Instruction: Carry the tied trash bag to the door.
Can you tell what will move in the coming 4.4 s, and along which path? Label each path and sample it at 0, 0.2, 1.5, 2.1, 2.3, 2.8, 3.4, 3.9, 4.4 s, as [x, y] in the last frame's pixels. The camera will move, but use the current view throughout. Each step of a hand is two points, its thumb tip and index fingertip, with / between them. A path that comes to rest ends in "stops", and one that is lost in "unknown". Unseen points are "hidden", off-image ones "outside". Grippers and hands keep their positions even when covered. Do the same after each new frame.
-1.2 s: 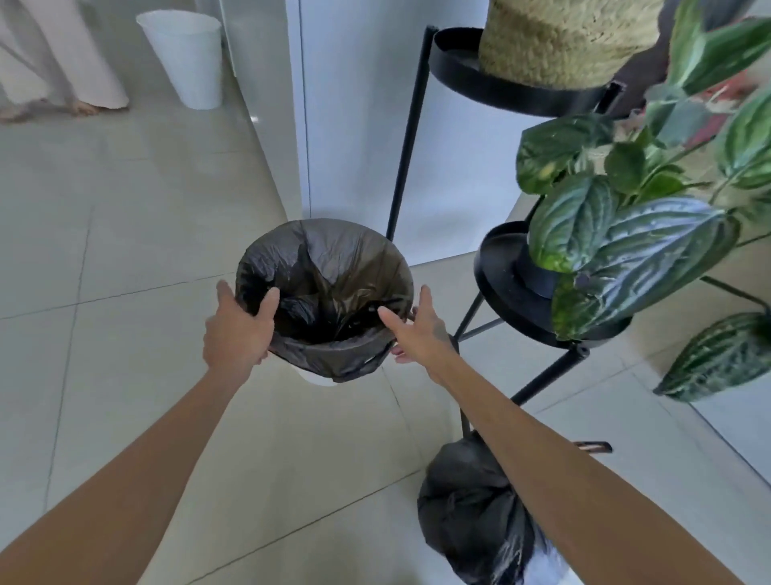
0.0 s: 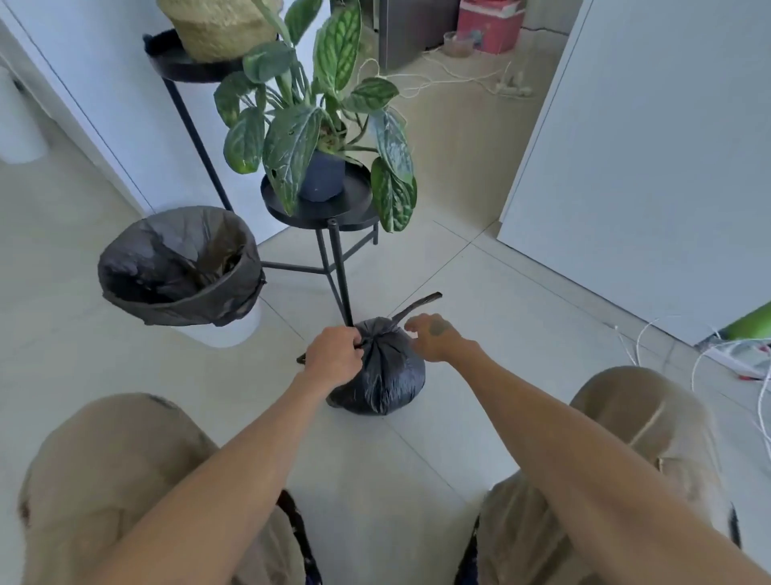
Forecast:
right hand: [411, 338]/[410, 334] [406, 329]/[395, 308] unknown

